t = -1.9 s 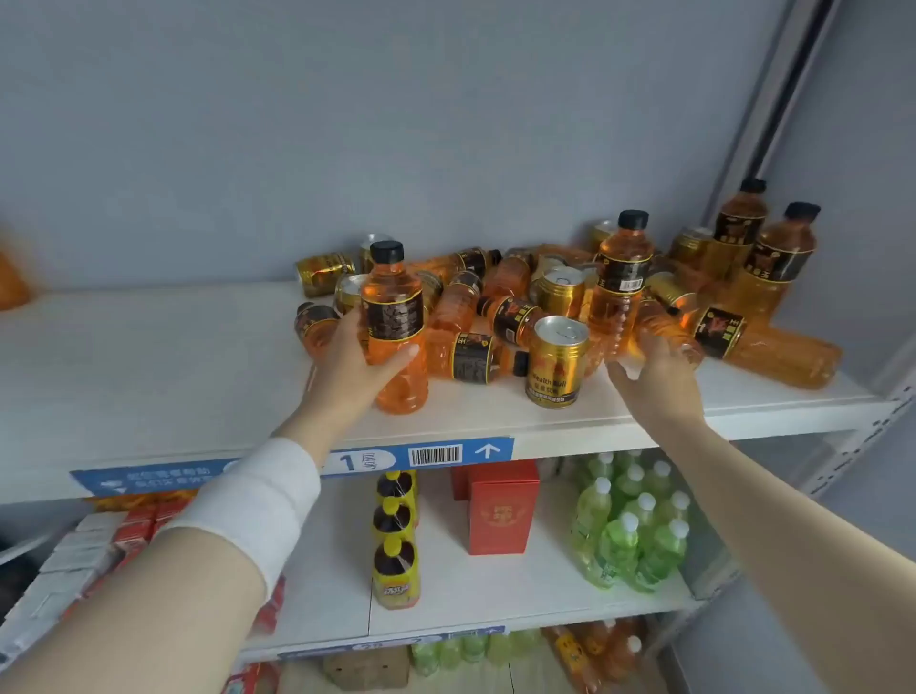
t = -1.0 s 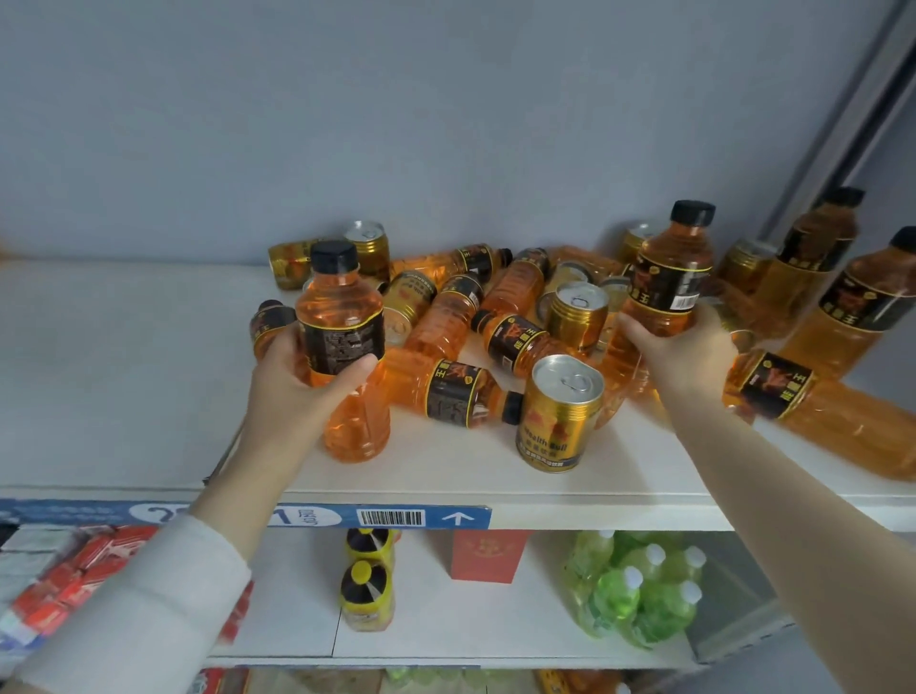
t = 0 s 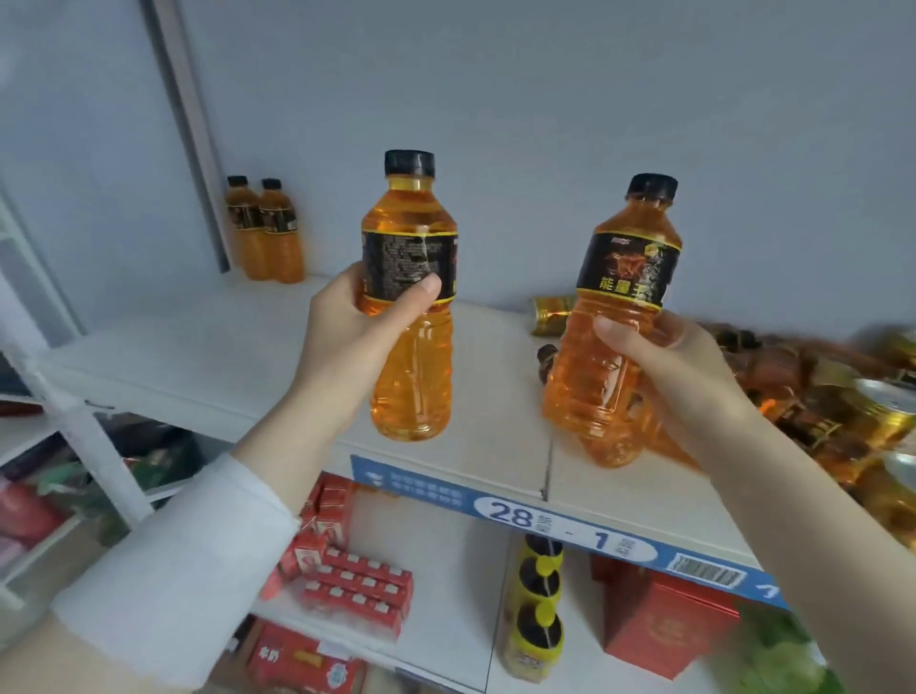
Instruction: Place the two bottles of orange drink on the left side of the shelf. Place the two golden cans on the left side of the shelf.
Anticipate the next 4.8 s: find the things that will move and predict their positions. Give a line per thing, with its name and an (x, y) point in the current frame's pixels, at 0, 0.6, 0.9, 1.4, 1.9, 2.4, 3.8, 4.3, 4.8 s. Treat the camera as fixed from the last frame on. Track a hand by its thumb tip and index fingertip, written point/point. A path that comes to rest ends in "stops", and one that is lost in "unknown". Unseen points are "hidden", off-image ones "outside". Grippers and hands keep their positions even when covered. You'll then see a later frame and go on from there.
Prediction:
orange drink bottle with black cap: (409, 296) (283, 270) (300, 248) (315, 240) stops
orange drink bottle with black cap: (618, 306) (364, 279) (358, 252) (358, 245) stops
golden can: (881, 417) (881, 417) (881, 417) (881, 417) (881, 417) (881, 417) (881, 417) (883, 414) (909, 393)
golden can: (890, 498) (890, 498) (890, 498) (890, 498) (890, 498) (890, 498) (890, 498) (901, 510) outside
left hand: (434, 278)/(424, 271) (297, 263)/(284, 248) (313, 241)/(293, 224) (325, 236)/(308, 221) (325, 238)/(312, 224) (304, 300)/(297, 265) (893, 419)/(854, 361) (912, 443)/(883, 381) outside
right hand: (593, 326)/(593, 308) (346, 300)/(378, 288) (344, 269)/(374, 258) (343, 260)/(376, 248) (344, 263)/(378, 250) (363, 313)/(391, 283) (895, 527)/outside (850, 516)/outside outside

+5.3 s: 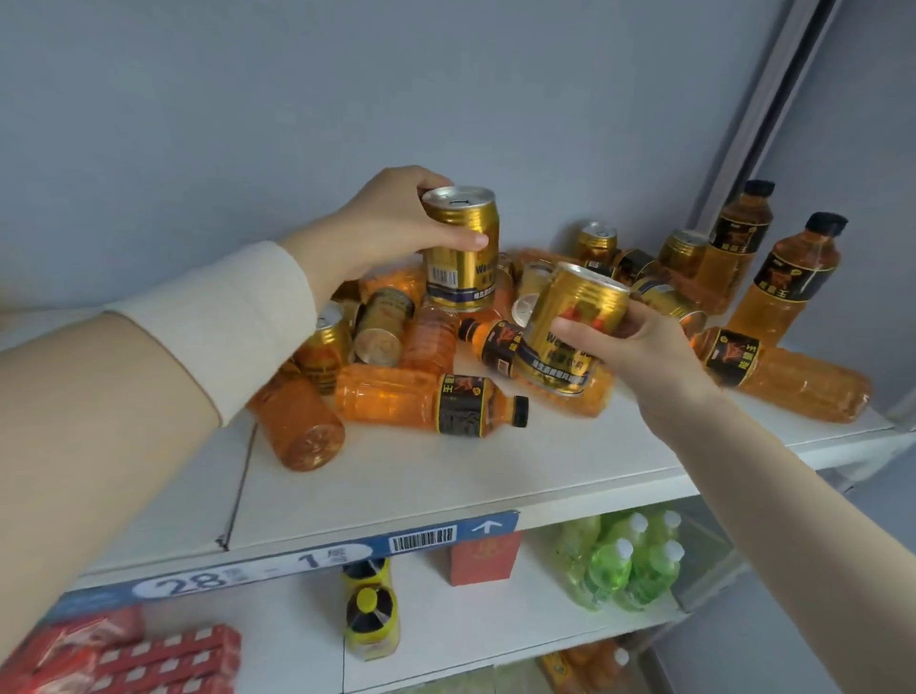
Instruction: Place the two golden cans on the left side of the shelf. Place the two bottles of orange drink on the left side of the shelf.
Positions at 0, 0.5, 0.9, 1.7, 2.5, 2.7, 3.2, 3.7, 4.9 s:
golden can: (459, 248) (6, 293) outside (26, 309) stops
golden can: (571, 329) (182, 287) (114, 304) (144, 301) stops
orange drink bottle with black cap: (786, 283) (786, 283) (786, 283) (786, 283) (786, 283) (786, 283) (786, 283) (795, 282) (806, 194)
orange drink bottle with black cap: (780, 375) (780, 375) (780, 375) (780, 375) (780, 375) (780, 375) (780, 375) (772, 368) (828, 377)
left hand: (489, 241)/(467, 196) (28, 291)/(32, 235) outside (37, 311)/(20, 260) (146, 302)/(130, 205) (323, 349)/(307, 251) (741, 393)/(719, 303) (824, 282)/(787, 251) (860, 181)/(794, 145)
right hand: (553, 326)/(563, 305) (150, 285)/(198, 266) (73, 310)/(145, 278) (115, 317)/(172, 280) (291, 308)/(316, 229) (481, 374)/(498, 277) (888, 418)/outside (788, 386)/(811, 351) (831, 388)/(838, 377)

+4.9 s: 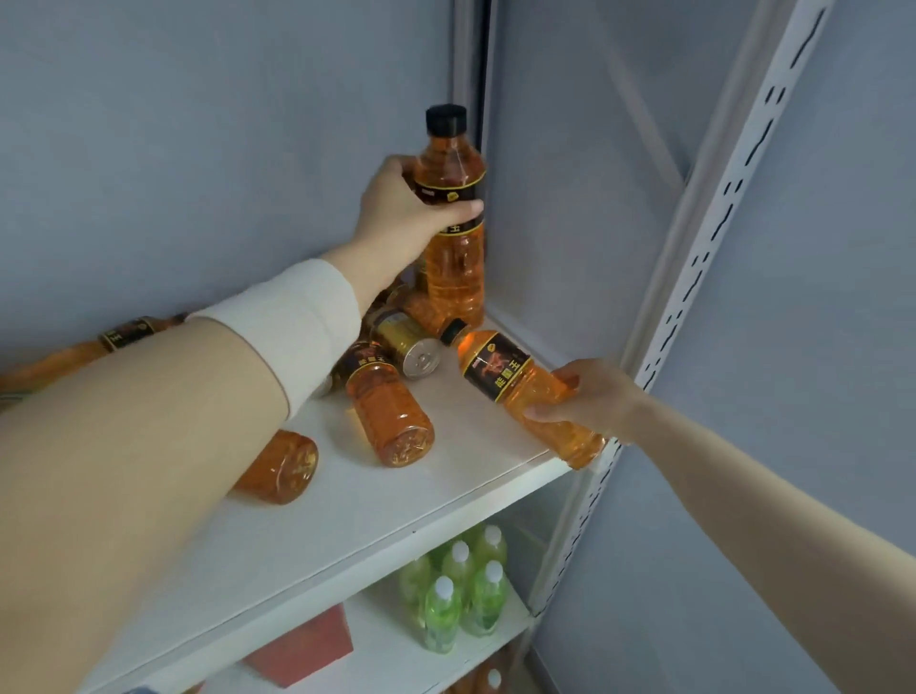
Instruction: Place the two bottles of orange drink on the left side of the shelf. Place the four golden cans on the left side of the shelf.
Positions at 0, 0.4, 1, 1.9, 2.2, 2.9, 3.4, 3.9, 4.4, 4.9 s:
orange drink bottle with black cap: (451, 215) (210, 267) hidden hidden hidden hidden hidden hidden hidden hidden
orange drink bottle with black cap: (525, 393) (427, 391) hidden hidden hidden hidden hidden hidden hidden hidden
left hand: (483, 200)/(433, 165) (240, 239)/(194, 199) unknown
right hand: (520, 408)/(539, 389) (416, 429)/(435, 416) unknown

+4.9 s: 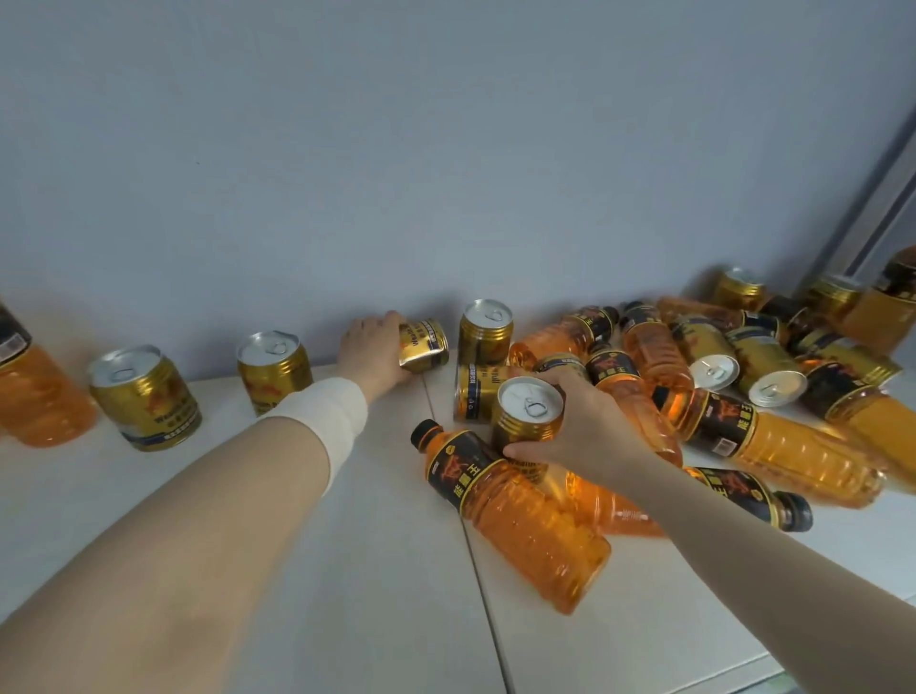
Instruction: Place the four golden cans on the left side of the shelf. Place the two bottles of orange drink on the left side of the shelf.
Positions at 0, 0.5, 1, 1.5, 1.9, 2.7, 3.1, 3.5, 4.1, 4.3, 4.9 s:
golden can: (412, 345) (394, 314) (39, 455) (98, 502) (102, 496) (102, 481) stops
golden can: (525, 418) (535, 364) (274, 432) (271, 470) (268, 463) (269, 452) stops
orange drink bottle with black cap: (515, 515) (515, 515) (515, 515) (515, 515) (515, 515) (515, 515) (515, 515) (516, 521) (506, 491) (536, 473) (549, 518)
orange drink bottle with black cap: (666, 504) (666, 504) (666, 504) (666, 504) (666, 504) (666, 504) (666, 504) (654, 495) (675, 468) (670, 458) (682, 465)
left hand: (416, 372)/(399, 322) (408, 343)/(379, 280) (68, 487)/(35, 384) (111, 533)/(122, 433) (122, 517)/(88, 388) (120, 434)/outside (492, 366)/(430, 298) (526, 435)/(410, 409) (533, 434)/(445, 408) (574, 458)/(491, 361) (611, 538)/(523, 408)
right hand: (501, 446)/(526, 372) (510, 375)/(538, 305) (233, 450)/(296, 365) (219, 492)/(298, 417) (230, 484)/(304, 407) (315, 426)/(387, 344) (610, 382)/(617, 306) (694, 492)/(729, 458) (761, 499)/(739, 401) (766, 459)/(699, 402) (668, 543)/(768, 369)

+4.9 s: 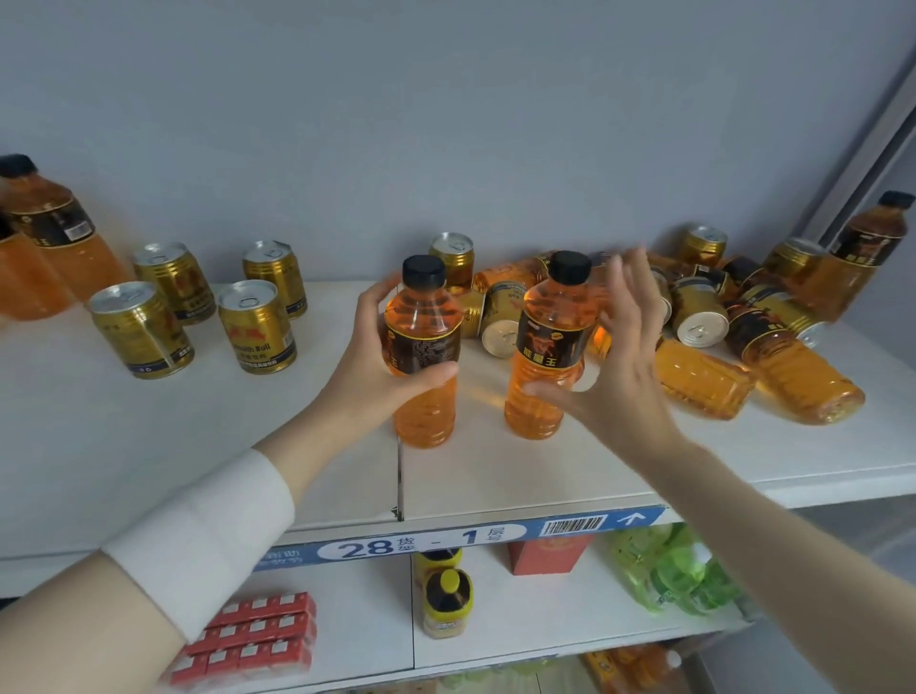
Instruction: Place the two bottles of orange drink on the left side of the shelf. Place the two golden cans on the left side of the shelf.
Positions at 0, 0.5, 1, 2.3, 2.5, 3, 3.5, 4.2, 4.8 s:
orange drink bottle with black cap: (422, 352) (388, 348) outside outside outside outside stops
orange drink bottle with black cap: (550, 345) (537, 342) (72, 264) (85, 274) (79, 272) (42, 279) stops
golden can: (469, 310) (469, 310) (469, 310) (469, 310) (469, 310) (469, 310) (469, 310) (455, 311) (442, 311)
left hand: (464, 370)/(417, 278) (414, 342)/(370, 289) outside outside outside outside (292, 229)/(271, 157) (455, 316)/(453, 260) (449, 328)/(437, 278)
right hand: (514, 387)/(601, 262) (493, 390)/(542, 355) outside/(65, 291) (38, 323)/(109, 285) (36, 321)/(112, 288) outside (461, 310)/(484, 244) (474, 261)/(492, 218) (444, 278)/(452, 240)

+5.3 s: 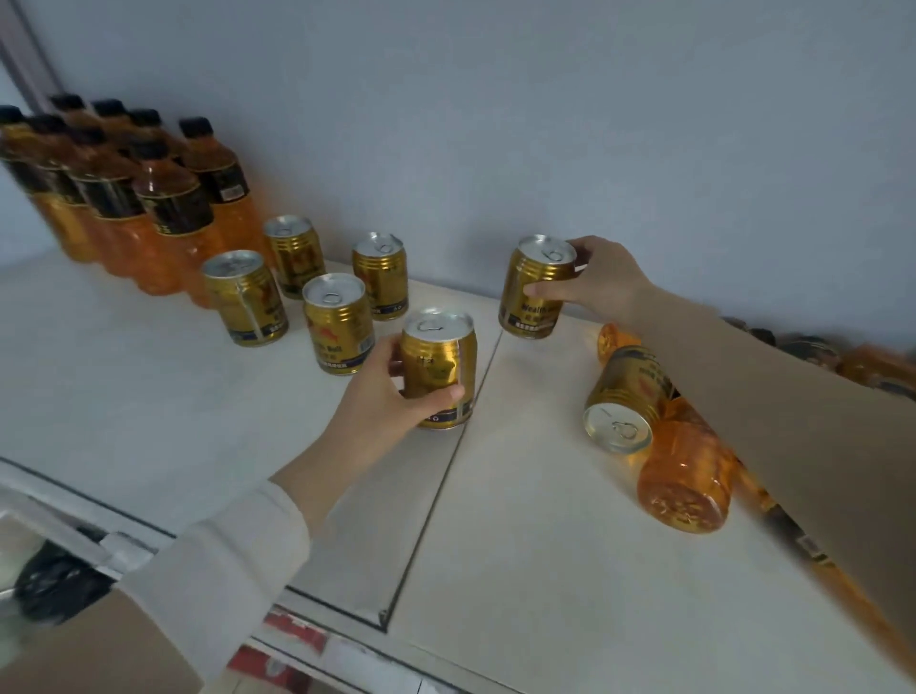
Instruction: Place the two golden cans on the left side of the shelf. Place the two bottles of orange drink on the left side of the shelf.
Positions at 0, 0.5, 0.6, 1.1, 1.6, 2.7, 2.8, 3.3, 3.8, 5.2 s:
golden can: (438, 368) (424, 380) (426, 378) (433, 371) (396, 350) stops
golden can: (537, 286) (470, 302) (470, 302) (468, 298) (479, 309) (479, 309) (479, 309) (479, 309) (479, 309) hidden
orange drink bottle with black cap: (687, 465) (687, 465) (687, 465) (687, 465) (687, 465) (717, 449) (709, 458) (767, 461) (822, 488) outside
orange drink bottle with black cap: outside outside outside outside outside outside outside outside outside (288, 405)
left hand: (463, 389)/(426, 336) (432, 407)/(402, 342) (433, 407)/(404, 341) (441, 404)/(413, 338) (557, 272)/(546, 161) (737, 476)/(657, 443) (741, 466)/(654, 445) (779, 562)/(717, 492) (837, 637)/(764, 485) outside
right hand: (524, 286)/(552, 248) (454, 306)/(490, 270) (454, 304)/(492, 267) (456, 298)/(506, 264) (709, 284)/(743, 193) (848, 570)/outside (860, 564)/(913, 564) outside outside (263, 504)/(349, 427)

